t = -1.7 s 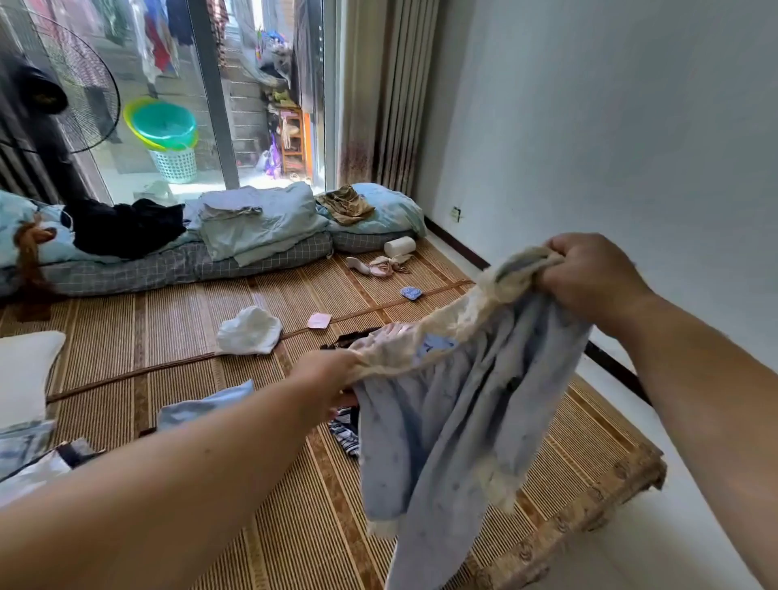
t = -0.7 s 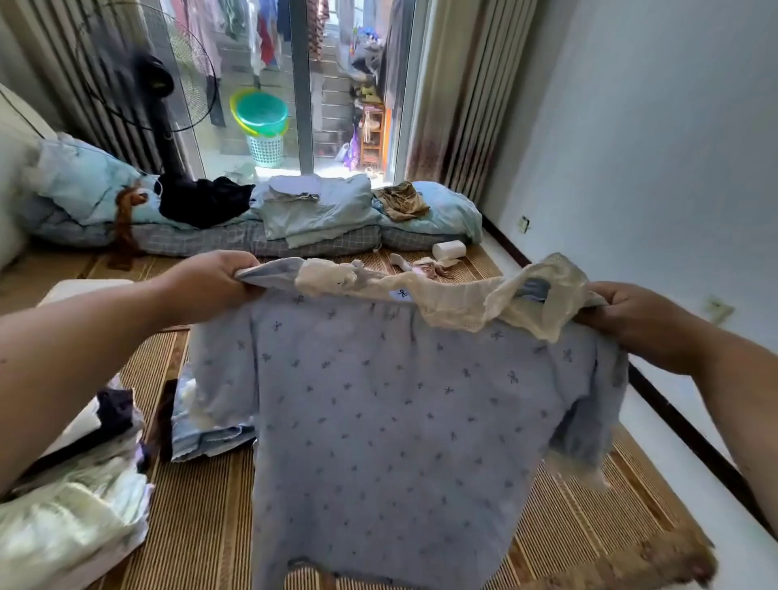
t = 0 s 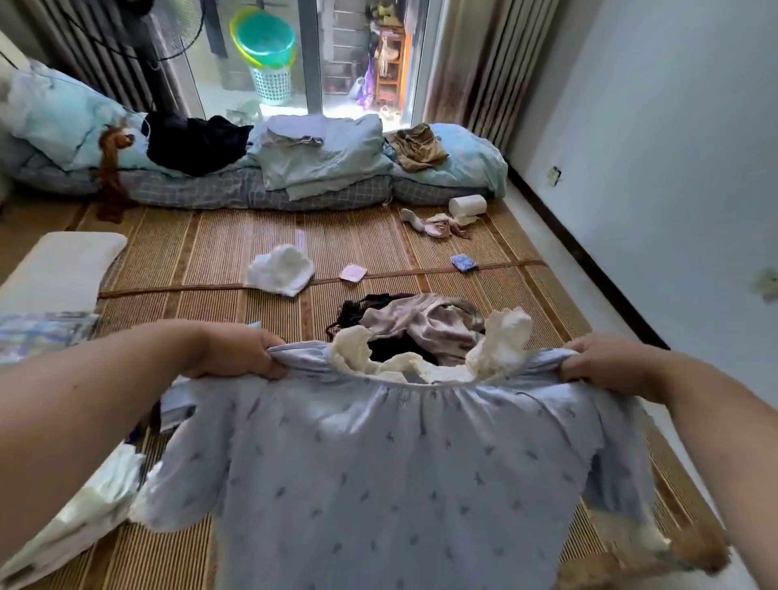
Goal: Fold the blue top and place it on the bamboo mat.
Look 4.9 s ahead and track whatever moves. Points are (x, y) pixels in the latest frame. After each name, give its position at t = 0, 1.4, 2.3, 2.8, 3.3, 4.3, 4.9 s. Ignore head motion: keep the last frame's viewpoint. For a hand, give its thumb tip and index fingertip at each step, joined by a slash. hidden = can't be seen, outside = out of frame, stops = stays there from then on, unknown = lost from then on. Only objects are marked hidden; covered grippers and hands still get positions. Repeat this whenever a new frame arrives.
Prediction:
light blue patterned top with cream collar: (401, 487) (400, 452) (405, 437) (415, 457) (401, 466) (407, 462) (392, 426)
left hand: (282, 378)/(287, 383) (304, 393)/(283, 414) (319, 389)/(323, 375) (407, 431)/(410, 420) (370, 426)/(373, 414) (362, 375)/(362, 371) (363, 352)/(365, 347)
right hand: (563, 378)/(555, 382) (485, 406)/(488, 412) (505, 406)/(509, 413) (480, 420)/(485, 426) (399, 406)/(407, 401) (461, 376)/(453, 372) (467, 362)/(462, 357)

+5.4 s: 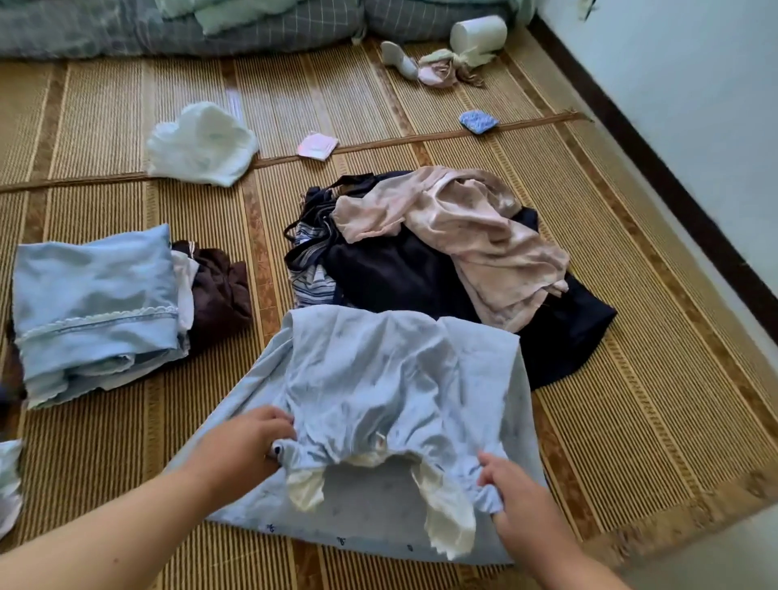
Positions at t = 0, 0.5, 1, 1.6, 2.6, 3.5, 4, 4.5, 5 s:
light blue patterned top with cream collar: (383, 414) (378, 430) (370, 431) (428, 403) (460, 469) (456, 440) (445, 425) (441, 445) (438, 449)
left hand: (290, 453)/(301, 442) (258, 463)/(263, 417) (215, 461)/(211, 438) (243, 488)/(266, 482) (457, 457)/(464, 407) (426, 338)/(422, 338) (401, 435)/(411, 440) (427, 418)/(383, 360) (418, 431)/(405, 412)
right hand: (494, 500)/(472, 484) (414, 477)/(406, 428) (357, 412)/(356, 391) (289, 386)/(302, 341) (482, 422)/(494, 370) (499, 356)/(504, 360) (510, 447)/(503, 436) (449, 414)/(501, 401) (463, 430)/(472, 431)

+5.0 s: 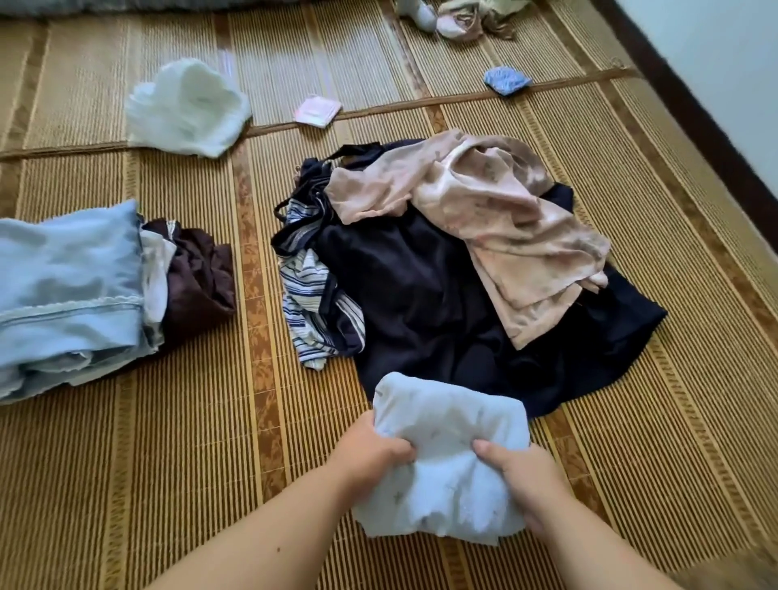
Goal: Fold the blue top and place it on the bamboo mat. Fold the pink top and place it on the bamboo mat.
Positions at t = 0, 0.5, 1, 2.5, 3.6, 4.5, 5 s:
light blue patterned top with cream collar: (444, 460) (272, 358) (83, 261) (58, 257) stops
pink floral satin top: (486, 213) (486, 213) (486, 213) (486, 213) (520, 204) hidden hidden
left hand: (414, 455)/(403, 425) (151, 363)/(181, 330) outside (118, 311)/(108, 212) (392, 186)/(398, 192) unknown
right hand: (471, 449)/(482, 449) (272, 351)/(271, 337) (39, 235)/(46, 232) (203, 289)/(189, 214) (605, 172)/(591, 156) unknown

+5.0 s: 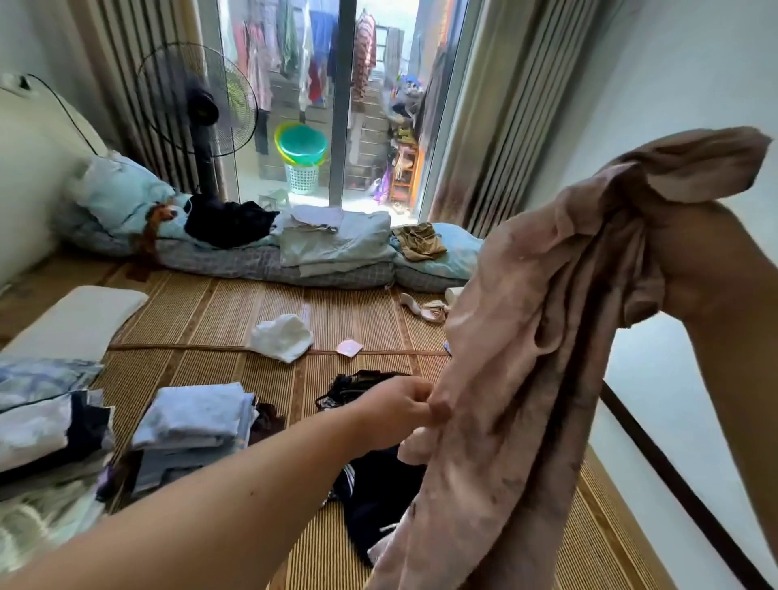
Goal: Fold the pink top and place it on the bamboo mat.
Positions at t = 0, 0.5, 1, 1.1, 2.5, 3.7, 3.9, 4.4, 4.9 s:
pink floral satin top: (535, 377) (457, 470) (402, 465) (397, 465) (361, 443) (338, 474) (337, 523) (330, 554) (380, 511)
left hand: (449, 414)/(449, 410) (394, 340)/(414, 354) (409, 312)/(425, 322) (426, 313)/(440, 328) (335, 340)/(335, 353) (310, 385)/(313, 360) (279, 452)/(282, 434) (280, 468)/(265, 474) (334, 417)/(327, 425)
right hand: (614, 167)/(591, 184) (521, 364)/(501, 365) (427, 390)/(426, 412) (432, 366)/(424, 380) (426, 295)/(429, 309) (446, 399)/(471, 390) (469, 461)/(480, 469) (466, 506)/(490, 519) (454, 440)/(458, 448)

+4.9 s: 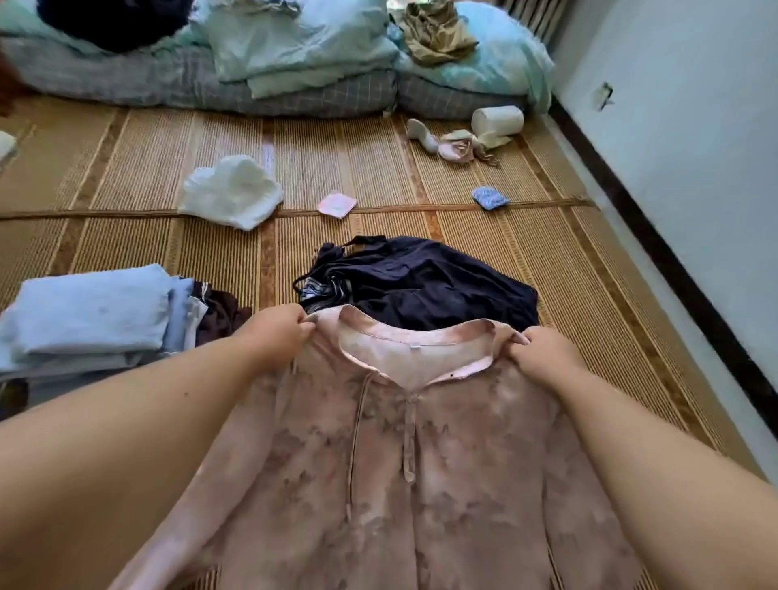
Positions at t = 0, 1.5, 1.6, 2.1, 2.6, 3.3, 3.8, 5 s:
pink floral satin top: (401, 474) (400, 485) (398, 483) (369, 491) (363, 478) (361, 474) (353, 474) (395, 457)
left hand: (312, 318)/(301, 332) (237, 445)/(216, 416) (237, 449)/(189, 425) (236, 451)/(198, 427) (202, 454)/(176, 441) (211, 449)/(216, 446) (323, 473)/(338, 426) (319, 322)/(311, 329)
right hand: (510, 341)/(521, 355) (539, 479)/(547, 488) (526, 450)/(534, 455) (304, 452)/(312, 421) (330, 478)/(339, 433) (303, 472)/(304, 452) (328, 432)/(304, 443) (481, 337)/(480, 334)

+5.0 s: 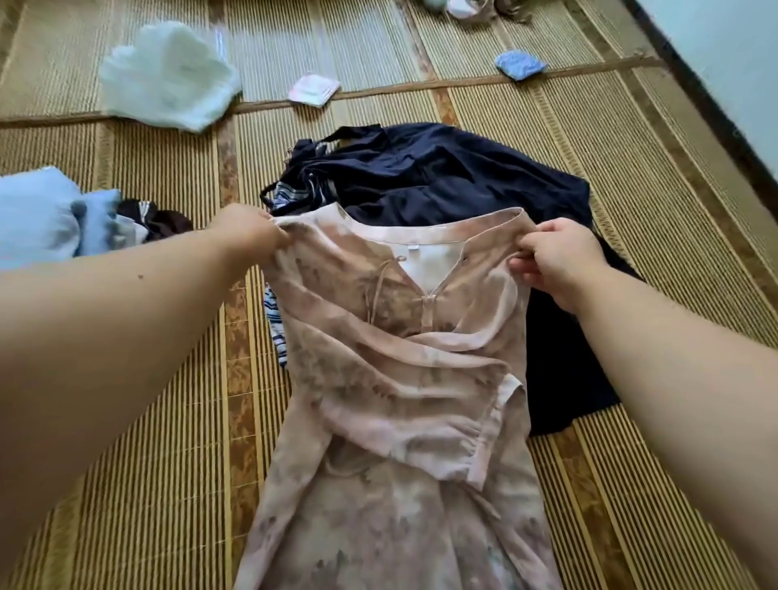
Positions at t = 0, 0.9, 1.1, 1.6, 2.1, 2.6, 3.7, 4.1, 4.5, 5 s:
pink floral satin top: (407, 408) (368, 535) (357, 557) (355, 557) (337, 566) (279, 514) (321, 546) (323, 524) (251, 517) (266, 542)
left hand: (289, 236)/(280, 247) (213, 508)/(212, 512) (205, 586)/outside (237, 546)/(213, 458) (221, 585)/outside (133, 426)/(130, 433) (227, 573)/(172, 552) (233, 543)/(219, 529) (183, 499)/(222, 508) (219, 488)/(244, 473)
right hand: (520, 240)/(519, 236) outside outside (410, 571)/(421, 489) (294, 440)/(269, 377) (295, 359)/(304, 348) (382, 490)/(422, 467) (394, 465)/(405, 449) outside/(190, 582) (284, 486)/(279, 427)

